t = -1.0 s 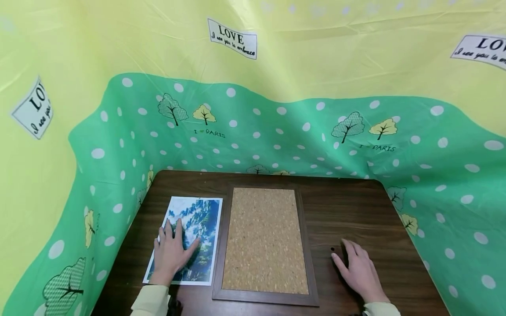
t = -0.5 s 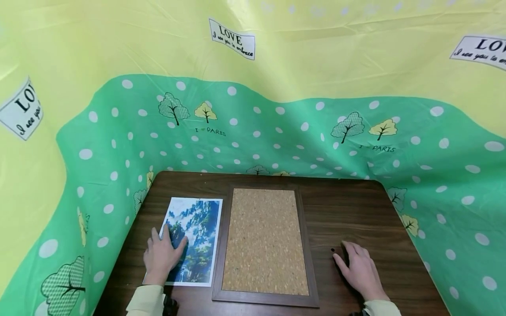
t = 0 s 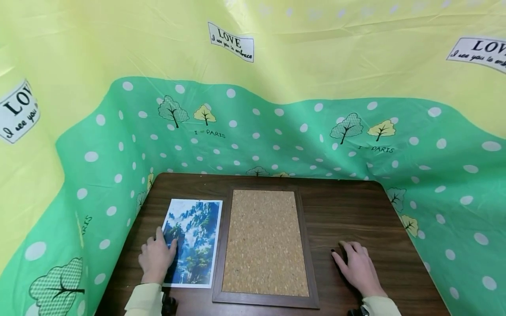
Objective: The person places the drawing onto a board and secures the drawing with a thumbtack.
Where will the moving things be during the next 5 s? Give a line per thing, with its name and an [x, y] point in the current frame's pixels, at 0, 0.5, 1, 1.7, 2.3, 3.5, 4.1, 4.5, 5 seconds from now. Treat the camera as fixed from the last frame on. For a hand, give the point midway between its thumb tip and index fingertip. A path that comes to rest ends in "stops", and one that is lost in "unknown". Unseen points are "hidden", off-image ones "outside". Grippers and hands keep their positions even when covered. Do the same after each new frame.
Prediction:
blue landscape drawing: [185, 241] [185, 241] [187, 241] [184, 240] [180, 240] [186, 232] [212, 232] [229, 234] [245, 238]
left hand: [172, 236] [166, 244] [165, 245] [158, 247] [153, 249] [159, 238] [189, 238] [206, 239] [222, 241]

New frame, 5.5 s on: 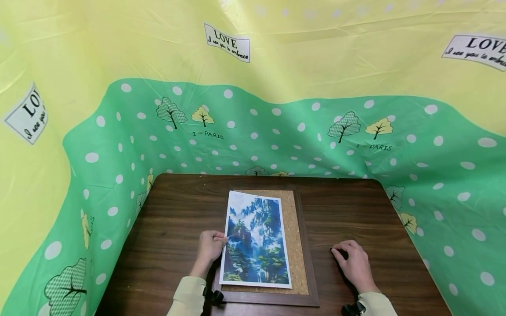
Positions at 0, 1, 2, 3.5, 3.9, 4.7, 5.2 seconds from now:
small dark thumbtack: [331, 249] [331, 248] [308, 226] [271, 198] [266, 197] stops
right hand: [342, 251] [342, 250] [318, 228] [278, 203] [275, 201] stops

